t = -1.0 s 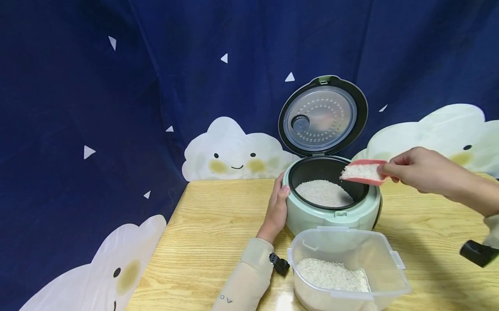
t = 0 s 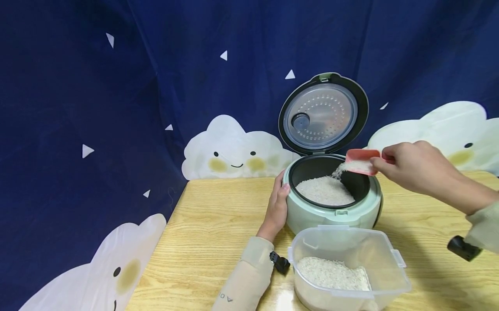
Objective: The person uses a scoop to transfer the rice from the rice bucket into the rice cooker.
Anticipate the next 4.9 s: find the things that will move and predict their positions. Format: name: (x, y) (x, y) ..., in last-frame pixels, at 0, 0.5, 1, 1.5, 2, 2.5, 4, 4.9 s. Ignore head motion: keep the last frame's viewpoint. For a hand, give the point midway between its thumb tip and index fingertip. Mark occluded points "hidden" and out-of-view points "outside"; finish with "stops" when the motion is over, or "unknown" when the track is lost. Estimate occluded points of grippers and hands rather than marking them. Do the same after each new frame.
pink plastic rice scoop: (363, 162) (357, 165) (356, 168) (352, 170) (351, 173) (352, 174) (351, 265) hidden
right hand: (383, 166) (376, 170) (376, 174) (376, 178) (373, 182) (376, 184) (366, 264) (359, 262)

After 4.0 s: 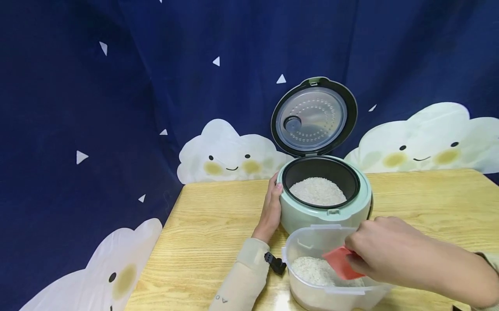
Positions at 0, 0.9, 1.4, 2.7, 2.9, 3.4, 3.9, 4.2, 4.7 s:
pink plastic rice scoop: (343, 263) hidden hidden (332, 272) (332, 273) (329, 273) (328, 272) (325, 273) (319, 271)
right hand: (357, 261) (351, 259) (350, 261) (344, 271) (342, 271) (340, 271) (339, 273) (337, 274) (332, 274)

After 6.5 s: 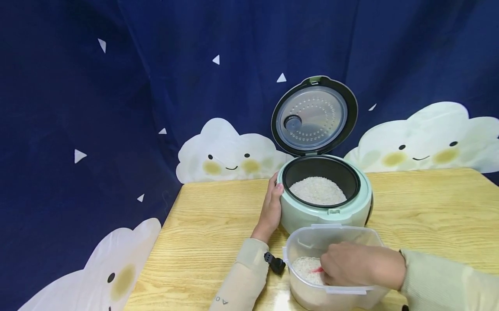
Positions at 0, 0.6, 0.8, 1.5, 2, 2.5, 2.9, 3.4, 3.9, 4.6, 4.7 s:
right hand: (332, 275) (332, 276) (332, 276) (333, 276) (330, 275) (330, 275) (330, 278) (323, 275) (323, 270) stops

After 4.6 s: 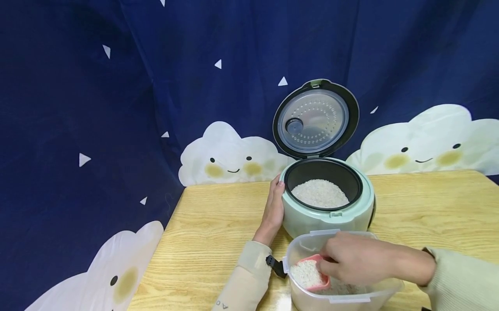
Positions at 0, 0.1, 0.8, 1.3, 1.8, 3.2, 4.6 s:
pink plastic rice scoop: (312, 273) (312, 271) (314, 268) (320, 260) (329, 253) (349, 181) (343, 167)
right hand: (327, 270) (328, 270) (332, 264) (347, 253) (353, 249) (368, 185) (362, 168)

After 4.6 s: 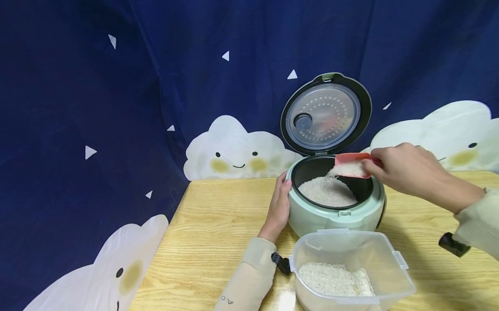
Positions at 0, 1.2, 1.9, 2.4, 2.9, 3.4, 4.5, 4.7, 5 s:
pink plastic rice scoop: (353, 166) (350, 171) (336, 214) (334, 240) (341, 260) (350, 266) (357, 290) (351, 286) (346, 285)
right hand: (373, 167) (371, 175) (363, 219) (360, 245) (357, 259) (365, 261) (356, 268) (354, 269) (350, 271)

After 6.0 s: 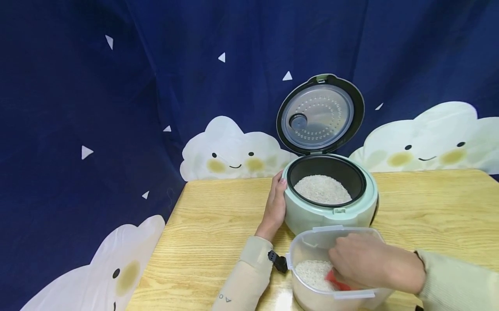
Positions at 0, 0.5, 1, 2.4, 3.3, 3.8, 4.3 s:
pink plastic rice scoop: (334, 279) (329, 278) (326, 277) (325, 278) (318, 275) stops
right hand: (343, 271) (339, 275) (339, 279) (337, 282) (329, 281) (333, 281) (335, 281)

